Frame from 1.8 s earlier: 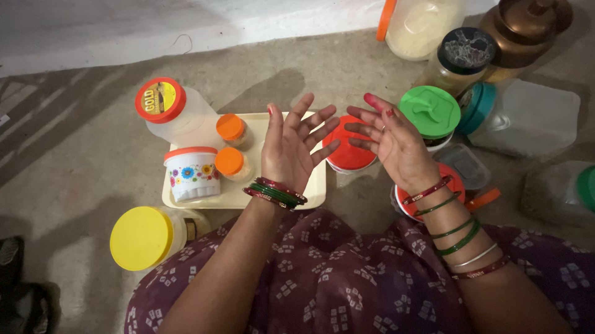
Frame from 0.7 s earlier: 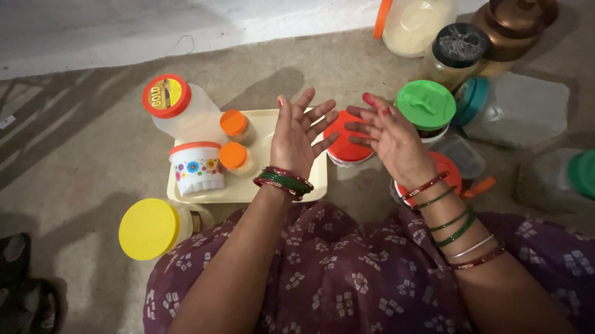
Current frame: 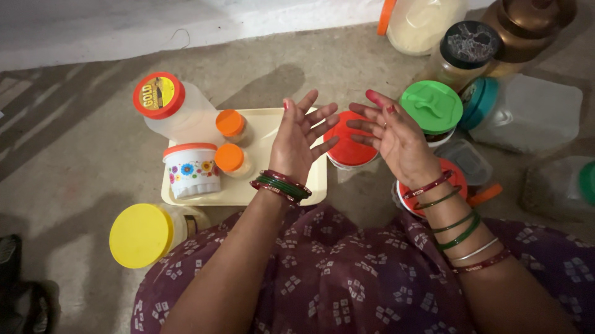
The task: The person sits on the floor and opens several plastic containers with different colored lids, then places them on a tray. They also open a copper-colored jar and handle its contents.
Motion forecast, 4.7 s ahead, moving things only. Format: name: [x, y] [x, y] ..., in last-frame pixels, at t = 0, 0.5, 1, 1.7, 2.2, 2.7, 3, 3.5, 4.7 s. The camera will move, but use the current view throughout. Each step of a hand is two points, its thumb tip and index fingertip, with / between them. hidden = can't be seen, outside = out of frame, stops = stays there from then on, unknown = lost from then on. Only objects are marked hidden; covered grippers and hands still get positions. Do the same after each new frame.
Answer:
white floral tub of flour: [353, 161] [353, 161] [353, 161] [353, 161] [353, 161] [350, 165] [351, 155] [335, 152] [332, 164]
red plastic lid: [351, 139] [351, 139] [351, 139] [351, 139] [351, 139] [352, 136] [360, 126] [360, 129] [360, 156]
left hand: [286, 99]/[315, 94] [288, 103]/[312, 98] [288, 101]/[314, 98] [299, 105]/[315, 98] [333, 139]/[326, 118] [330, 143]/[325, 125] [325, 137]/[317, 125] [304, 121]/[338, 128] [311, 127]/[340, 139]
right hand: [391, 105]/[369, 94] [390, 105]/[368, 93] [389, 105]/[369, 93] [352, 133]/[361, 96] [332, 166]/[350, 114] [335, 162]/[350, 109] [341, 145]/[365, 93] [340, 140]/[362, 96] [346, 161]/[360, 116]

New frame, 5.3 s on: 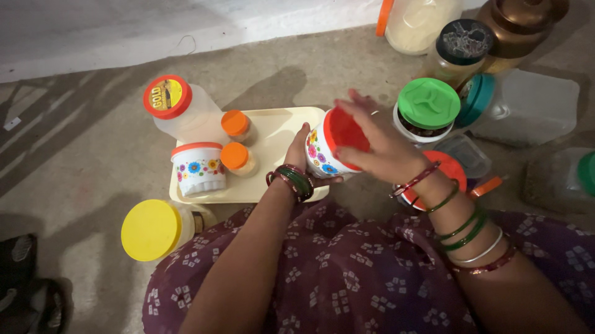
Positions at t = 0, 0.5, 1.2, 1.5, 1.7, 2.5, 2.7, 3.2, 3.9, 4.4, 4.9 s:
white floral tub of flour: [324, 152] [322, 147] [339, 145] [321, 153] [323, 149] [356, 139] [389, 142] stops
red plastic lid: [348, 138] [342, 128] [358, 112] [339, 130] [340, 128] [376, 100] [368, 108] [372, 88] [358, 101] stops
left hand: [305, 123]/[336, 137] [296, 120]/[328, 126] [303, 124]/[337, 132] [301, 123]/[335, 130] [302, 125]/[335, 130] [328, 149]/[325, 132] [326, 145]/[321, 125] [332, 147]/[326, 126] [335, 148]/[335, 137] [335, 148]/[332, 135] [334, 150]/[333, 141]
right hand: [339, 155]/[341, 101] [338, 150]/[352, 99] [367, 131]/[349, 82] [334, 167]/[331, 103] [334, 164]/[337, 98] [360, 112]/[366, 93] [359, 115]/[366, 109] [398, 64]/[387, 75] [361, 82]/[369, 89] [388, 109]/[428, 61] [400, 122]/[432, 93]

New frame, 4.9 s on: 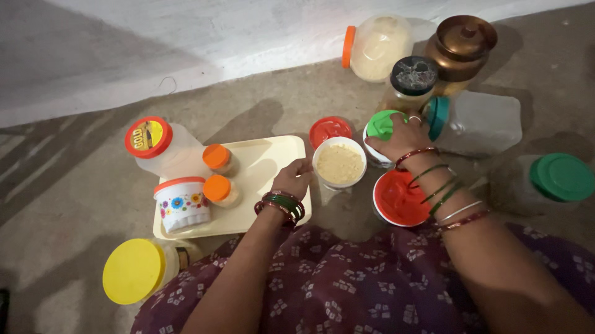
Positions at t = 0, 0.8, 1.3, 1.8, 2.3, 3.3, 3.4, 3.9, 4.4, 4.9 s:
light green plastic lid: [388, 128] [351, 150] [351, 151] [382, 130] [408, 116] [294, 119] [305, 117] [323, 117] stops
white floral tub of brown pieces: [390, 210] [390, 210] [390, 210] [390, 210] [390, 210] [390, 210] [390, 210] [390, 210] [390, 210] [374, 197]
left hand: [310, 174]/[309, 165] [322, 160]/[314, 142] [330, 161]/[329, 136] [360, 142]/[357, 134] [369, 122]/[366, 116] [283, 125]/[276, 123] [292, 128]/[282, 125] [314, 152]/[310, 134] [336, 158]/[338, 139] [346, 160]/[348, 142]
right hand: [368, 144]/[394, 115] [370, 121]/[348, 130] [365, 132]/[354, 135] [397, 110]/[379, 114] [430, 96]/[414, 98] [317, 178]/[327, 138] [318, 180]/[324, 140] [323, 174]/[335, 133] [372, 175]/[383, 136] [390, 219]/[396, 174]

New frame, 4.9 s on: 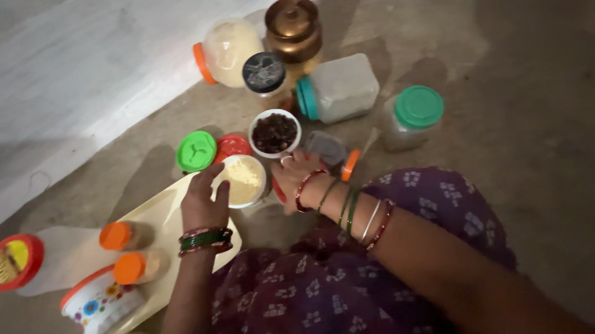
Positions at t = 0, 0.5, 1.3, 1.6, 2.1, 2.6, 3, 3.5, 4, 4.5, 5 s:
light green plastic lid: [196, 151] [196, 151] [196, 151] [196, 151] [196, 151] [196, 151] [196, 151] [196, 151] [196, 151] [196, 151] [173, 152]
white floral tub of brown pieces: [286, 195] [228, 180] [174, 171] [154, 182] [139, 185] [148, 202] [142, 189] [160, 126] [171, 108] [181, 112] [179, 121]
red plastic lid: [290, 184] [241, 155] [158, 147] [136, 167] [154, 170] [166, 179] [174, 174] [202, 113] [201, 110] [222, 104] [219, 115]
left hand: [227, 183]/[220, 165] [194, 168]/[217, 153] [186, 182]/[150, 146] [203, 186]/[125, 151] [179, 198]/[122, 184] [186, 212]/[135, 203] [182, 198]/[125, 189] [194, 147]/[111, 131] [203, 125]/[143, 113] [209, 129]/[151, 115] [205, 159]/[194, 162]
right hand: [291, 215]/[280, 171] [224, 180]/[232, 107] [165, 178]/[143, 111] [155, 196]/[126, 137] [150, 180]/[147, 134] [154, 174]/[161, 152] [167, 148]/[168, 143] [197, 81]/[207, 90] [206, 113]/[212, 84] [220, 118]/[210, 96] [204, 124]/[203, 121]

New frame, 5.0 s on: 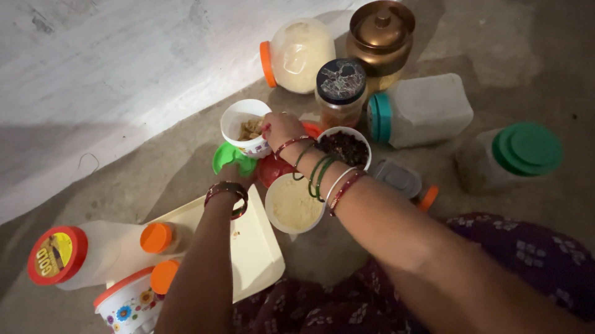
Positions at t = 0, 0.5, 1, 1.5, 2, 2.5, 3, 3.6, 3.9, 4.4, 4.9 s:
light green plastic lid: [234, 160] [220, 169] [213, 173] stops
white floral tub of brown pieces: [247, 127] [244, 125] [245, 125] [236, 124] stops
clear glass jar: [340, 106] [340, 106] [340, 106] [340, 106] [340, 100] [270, 113] [232, 168] [225, 192] [226, 190] [232, 183] [256, 159]
black scratched jar lid: [341, 81] [341, 81] [341, 81] [341, 81] [338, 75] [283, 88] [244, 150] [231, 176] [235, 168] [239, 160] [258, 128]
left hand: [259, 167]/[246, 167] [250, 185]/[231, 189] [253, 156]/[241, 149] [300, 135]/[292, 113] [305, 126]/[292, 103] [310, 130]/[283, 94] [269, 179]/[223, 140] [263, 201]/[210, 170] [261, 203]/[208, 168] [270, 197]/[210, 159] [296, 171]/[217, 119]
right hand: [266, 131]/[265, 128] [261, 131]/[260, 125] [262, 144]/[263, 128] [300, 114]/[297, 106] [320, 93]/[333, 64] [263, 106]/[285, 58] [243, 179]/[219, 134] [219, 198]/[190, 164] [234, 203]/[227, 145] [232, 192]/[231, 132] [251, 165]/[244, 92]

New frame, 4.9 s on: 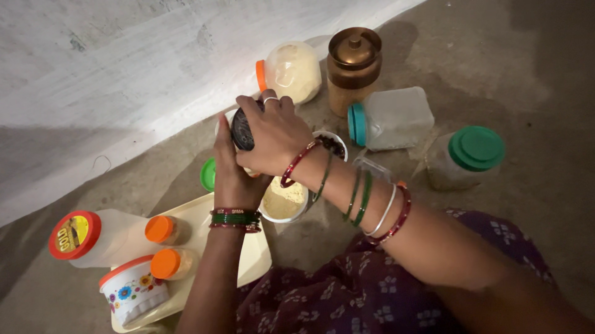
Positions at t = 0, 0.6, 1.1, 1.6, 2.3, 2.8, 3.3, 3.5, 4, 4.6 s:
clear glass jar: [250, 156] [248, 162] [243, 160] [244, 155] [253, 143] [239, 153] [244, 156] [234, 157] [242, 161] [241, 158]
black scratched jar lid: [252, 127] [252, 136] [248, 137] [248, 125] [280, 109] [242, 128] [248, 135] [238, 133] [246, 140] [242, 129]
left hand: [283, 165]/[219, 118] [274, 172]/[228, 127] [274, 169]/[225, 126] [270, 170]/[224, 126] [268, 168]/[228, 121] [262, 157]/[216, 118] [270, 164]/[223, 122] [263, 163]/[213, 123] [272, 171]/[227, 123] [272, 167]/[222, 119]
right hand: [245, 157]/[242, 98] [239, 157]/[257, 118] [254, 163]/[242, 122] [244, 150]/[235, 102] [287, 98]/[276, 95] [252, 156]/[227, 126] [255, 156]/[239, 118] [243, 163]/[236, 100] [249, 162]/[237, 119] [237, 149]/[243, 114]

